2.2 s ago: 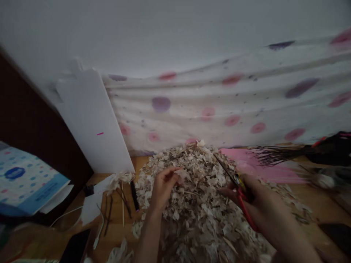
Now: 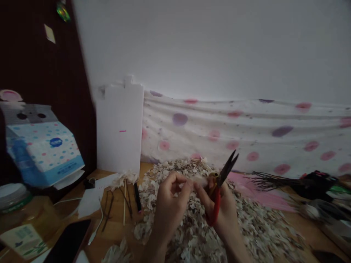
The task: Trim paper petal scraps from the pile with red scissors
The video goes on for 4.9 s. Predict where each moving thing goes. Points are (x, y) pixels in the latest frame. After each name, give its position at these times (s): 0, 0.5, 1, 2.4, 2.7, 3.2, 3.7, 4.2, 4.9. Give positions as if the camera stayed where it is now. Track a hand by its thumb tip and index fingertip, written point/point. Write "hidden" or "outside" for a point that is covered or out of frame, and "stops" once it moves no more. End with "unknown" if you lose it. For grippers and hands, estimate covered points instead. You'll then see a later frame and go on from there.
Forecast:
red-handled scissors: (218, 187) (221, 183) hidden (192, 197) (190, 196) (192, 197) (194, 196) (195, 196) (195, 199)
white paper petal: (196, 181) (189, 177) (163, 165) (181, 169) (181, 167) (178, 167) (181, 167) (182, 171) (177, 175)
left hand: (189, 178)/(188, 185) (185, 174)/(184, 181) (161, 163)/(161, 172) (176, 166)/(179, 173) (176, 165)/(178, 173) (176, 165)/(178, 173) (179, 168)/(181, 177) (181, 170)/(183, 177) (179, 175)/(181, 182)
right hand: (193, 181)/(206, 188) (205, 191)/(208, 186) unknown

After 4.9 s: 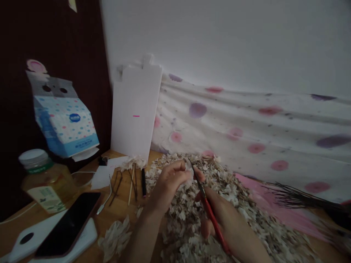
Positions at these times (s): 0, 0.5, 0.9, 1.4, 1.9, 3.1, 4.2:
red-handled scissors: (206, 202) (208, 201) (209, 198) (209, 197) (235, 189) (229, 186) (278, 196)
white paper petal: (190, 172) (192, 175) (194, 175) (194, 175) (202, 174) (209, 181) hidden
left hand: (192, 173)/(194, 181) (195, 174)/(189, 186) (198, 176)/(192, 187) (197, 175)/(191, 186) (206, 175)/(202, 186) (211, 174)/(206, 178) (201, 245)/(199, 247)
right hand: (197, 217)/(201, 207) (194, 215)/(193, 197) (196, 207)/(193, 194) (201, 201)/(198, 207) (225, 191)/(218, 198) (235, 181)/(212, 194) (274, 190)/(252, 207)

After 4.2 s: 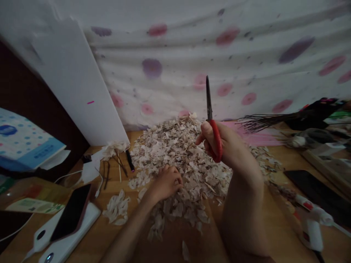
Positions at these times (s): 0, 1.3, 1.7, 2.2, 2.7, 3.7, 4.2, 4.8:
red-handled scissors: (211, 124) (193, 127) (184, 128) (184, 127) (164, 145) (154, 148) (154, 148) (162, 149)
white paper petal: hidden (172, 137) (167, 141) (165, 138) (125, 126) (137, 127) (136, 128) (133, 126)
left hand: (182, 185)/(182, 186) (170, 137)/(171, 142) (169, 141)/(167, 149) (163, 137)/(163, 141) (119, 123)/(126, 126) (133, 123)/(140, 127) stops
right hand: (200, 120)/(199, 143) (170, 139)/(187, 137) (165, 143)/(179, 138) (165, 137)/(181, 137) (152, 155)/(158, 151) (135, 165)/(151, 153) (137, 162)/(158, 157) (149, 157)/(164, 157)

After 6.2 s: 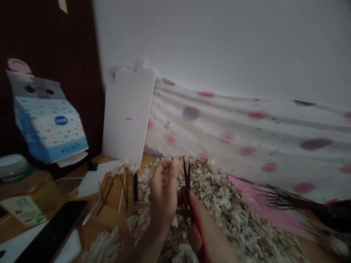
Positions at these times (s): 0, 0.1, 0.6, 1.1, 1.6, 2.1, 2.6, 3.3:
red-handled scissors: (190, 202) (187, 202) (189, 202) (191, 201) (206, 194) (248, 193) (252, 190) (244, 204)
white paper petal: (177, 165) (177, 165) (179, 166) (177, 163) (181, 168) (204, 179) (209, 183) (164, 183)
left hand: (177, 160)/(178, 166) (177, 161)/(178, 166) (178, 162)/(179, 167) (180, 160)/(179, 167) (181, 162)/(182, 167) (200, 176)/(199, 179) (204, 182)/(201, 184) (161, 183)/(162, 185)
right hand: (192, 231)/(173, 203) (181, 221)/(171, 201) (183, 227)/(175, 203) (178, 209)/(186, 209) (185, 200)/(200, 210) (211, 183)/(227, 197) (216, 182)/(232, 195) (235, 207)/(251, 221)

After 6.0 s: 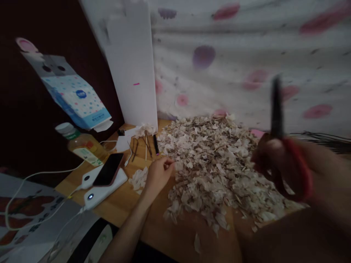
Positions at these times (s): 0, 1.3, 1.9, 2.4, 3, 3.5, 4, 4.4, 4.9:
red-handled scissors: (281, 142) (249, 124) (249, 122) (253, 120) (206, 136) stops
white paper petal: (177, 165) (211, 127) (211, 121) (213, 115) (196, 107) (193, 105) (196, 107) stops
left hand: (173, 164)/(174, 166) (205, 127)/(205, 131) (206, 120)/(203, 125) (207, 117)/(205, 121) (189, 109)/(191, 110) (184, 117)/(187, 105) (190, 109)/(189, 114) (190, 107)/(187, 113) (192, 110)/(189, 114)
right hand: (256, 140)/(254, 159) (212, 127)/(228, 135) (216, 124)/(233, 133) (224, 121)/(232, 131) (194, 151)/(197, 141) (204, 154)/(195, 141) (185, 145)/(196, 142) (188, 144)/(199, 146) (194, 143)/(202, 148)

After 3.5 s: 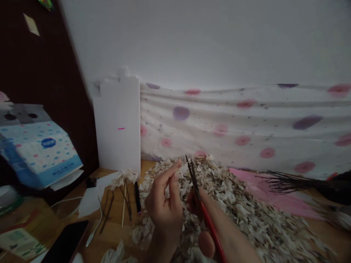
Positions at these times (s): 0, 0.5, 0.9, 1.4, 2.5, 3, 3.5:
white paper petal: (180, 166) (183, 168) (182, 166) (183, 166) (181, 165) (184, 170) (184, 172)
left hand: (173, 178)/(176, 167) (178, 171)/(177, 174) (178, 169)/(175, 172) (180, 170)/(177, 172) (178, 167)/(175, 169) (183, 171)/(179, 173) (183, 174)/(178, 177)
right hand: (201, 234)/(185, 200) (178, 219)/(186, 202) (182, 217)/(190, 208) (189, 219)/(194, 211) (190, 212)/(200, 214) (188, 217)/(200, 210) (189, 216)/(196, 209)

